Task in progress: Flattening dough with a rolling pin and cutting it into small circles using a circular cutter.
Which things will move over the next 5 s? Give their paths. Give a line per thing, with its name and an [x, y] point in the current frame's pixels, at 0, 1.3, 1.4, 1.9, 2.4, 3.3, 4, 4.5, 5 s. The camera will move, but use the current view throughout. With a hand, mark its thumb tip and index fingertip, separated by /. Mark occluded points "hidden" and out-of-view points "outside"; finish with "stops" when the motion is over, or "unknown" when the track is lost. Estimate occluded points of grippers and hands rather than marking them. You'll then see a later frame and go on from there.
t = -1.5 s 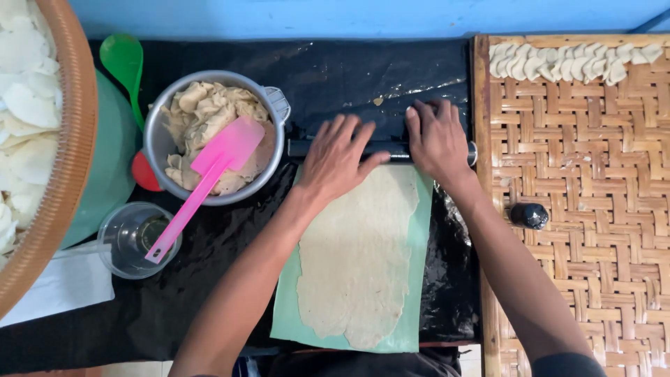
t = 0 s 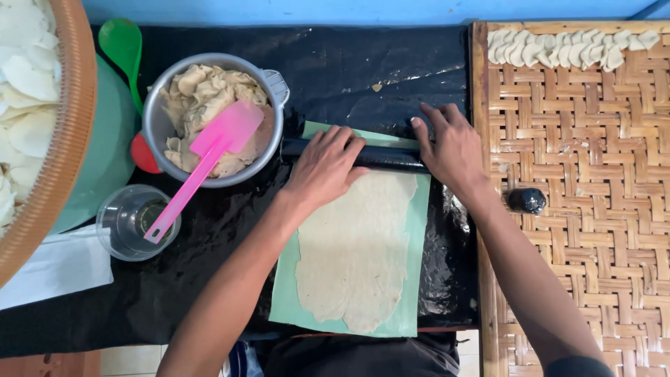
black rolling pin: [375, 156] [350, 200] [349, 190] [362, 149] [369, 160] [371, 224] [330, 130] [307, 109] [320, 97]
light green plastic mat: [352, 232] [369, 222] [372, 216] [361, 158] [361, 158] [361, 158] [389, 191] [393, 218] [393, 218]
flattened dough sheet: [354, 239] [371, 225] [372, 218] [362, 163] [362, 163] [362, 163] [388, 192] [393, 219] [393, 219]
small black circular cutter: [527, 200] [527, 200] [527, 200] [527, 200] [527, 200] [527, 200] [527, 200] [527, 200] [434, 186]
left hand: [366, 172]/[360, 144] [338, 223]/[327, 196] [336, 212]/[329, 184] [354, 170]/[349, 141] [364, 178]/[341, 134] [343, 239]/[348, 205] [318, 190]/[297, 174] [309, 161]/[296, 124] [333, 144]/[335, 120]
right hand: [415, 123]/[423, 108] [434, 128]/[425, 117] [430, 115]/[421, 107] [423, 84]/[435, 55] [416, 141]/[434, 103] [416, 243]/[436, 208] [455, 273]/[466, 250] [521, 208]/[557, 185] [432, 177]/[443, 175]

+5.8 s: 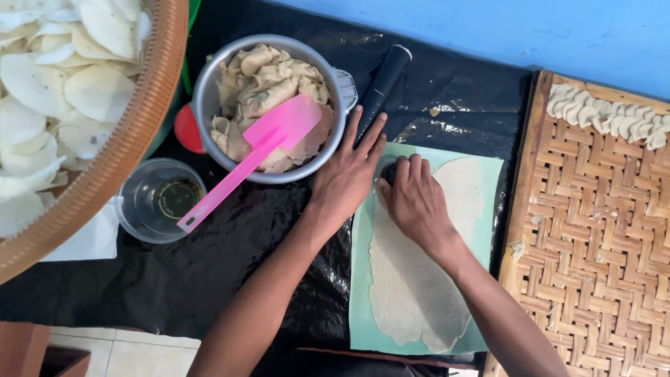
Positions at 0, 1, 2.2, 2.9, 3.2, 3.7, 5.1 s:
small black circular cutter: [393, 173] [426, 171] [387, 201] [417, 185] [415, 187] [450, 190] [473, 186]
right hand: [381, 184]/[401, 167] [409, 180]/[429, 162] [375, 213]/[396, 196] [401, 190]/[425, 183] [402, 193]/[423, 184] [439, 194]/[462, 181] [456, 191]/[477, 184]

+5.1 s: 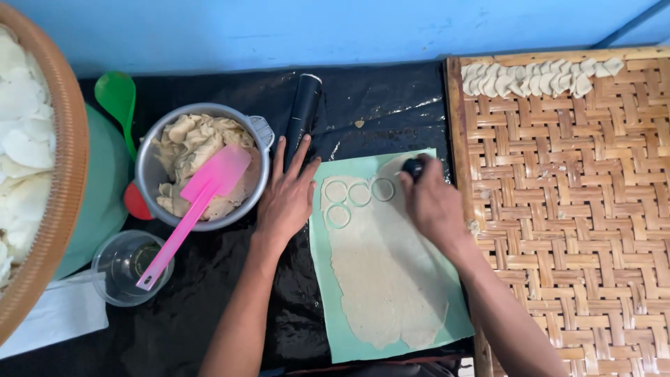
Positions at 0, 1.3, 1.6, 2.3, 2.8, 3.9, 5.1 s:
small black circular cutter: [414, 169] [404, 171] [401, 184] [363, 210] [371, 207] [387, 209] [406, 198]
left hand: [312, 186]/[317, 162] [317, 185]/[317, 158] [314, 184]/[309, 157] [314, 182]/[308, 158] [315, 184]/[307, 158] [315, 183]/[309, 158] [315, 186]/[307, 172]
right hand: [397, 178]/[418, 165] [390, 178]/[414, 170] [389, 192]/[408, 176] [350, 222]/[370, 204] [361, 219]/[378, 198] [376, 219]/[395, 206] [395, 204]/[417, 194]

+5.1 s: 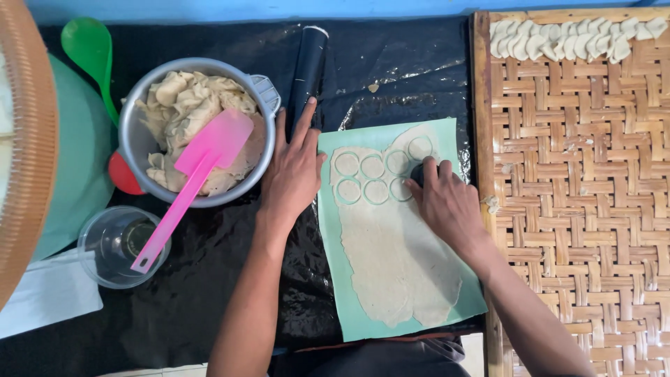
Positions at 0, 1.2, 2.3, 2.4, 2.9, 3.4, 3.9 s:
light green plastic mat: [397, 227] [400, 204] [394, 201] stops
flattened dough sheet: [396, 228] [398, 205] [392, 203] stops
small black circular cutter: [421, 174] [454, 93] [360, 184] [359, 181] [367, 176] [357, 207] [356, 206]
left hand: [322, 158]/[314, 143] [324, 212]/[320, 202] [323, 203]/[323, 195] stops
right hand: [409, 180]/[433, 170] [460, 84]/[457, 98] [346, 195]/[368, 179] [347, 192]/[370, 175] [352, 191]/[375, 175] [344, 221]/[367, 199] [344, 216]/[366, 195]

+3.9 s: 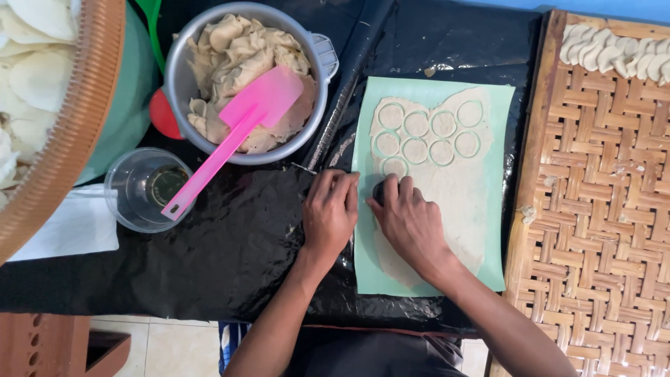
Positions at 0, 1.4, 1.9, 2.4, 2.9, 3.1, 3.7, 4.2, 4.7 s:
small black circular cutter: [383, 193] [407, 192] [431, 184] [433, 180] [430, 180] [428, 179] [463, 188] [457, 179] [455, 180]
right hand: [370, 200]/[396, 183] [394, 199]/[421, 187] [415, 195]/[437, 183] [419, 190]/[443, 174] [416, 184]/[443, 174] [415, 186]/[440, 178] [446, 193]/[478, 178] [441, 178]/[471, 185] [440, 183]/[470, 186]

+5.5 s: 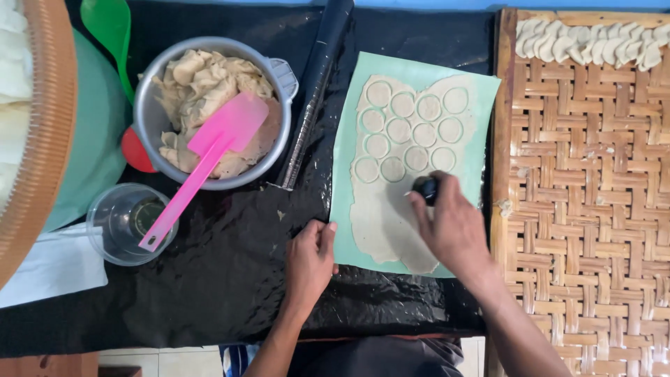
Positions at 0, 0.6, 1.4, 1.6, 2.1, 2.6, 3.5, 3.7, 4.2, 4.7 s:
small black circular cutter: [425, 190] [371, 192] [408, 187] [406, 195] [396, 186] [393, 188] [419, 180] [417, 181] [418, 182] [454, 187]
left hand: [335, 225]/[332, 243] [343, 238]/[336, 257] [342, 236]/[336, 253] stops
right hand: [417, 192]/[439, 179] [359, 205]/[378, 183] [395, 195]/[418, 176] [394, 206]/[415, 182] [381, 194]/[407, 185] [384, 198]/[404, 180] [404, 189]/[432, 177] [406, 186]/[435, 172] [404, 189]/[433, 174] [442, 194]/[467, 174]

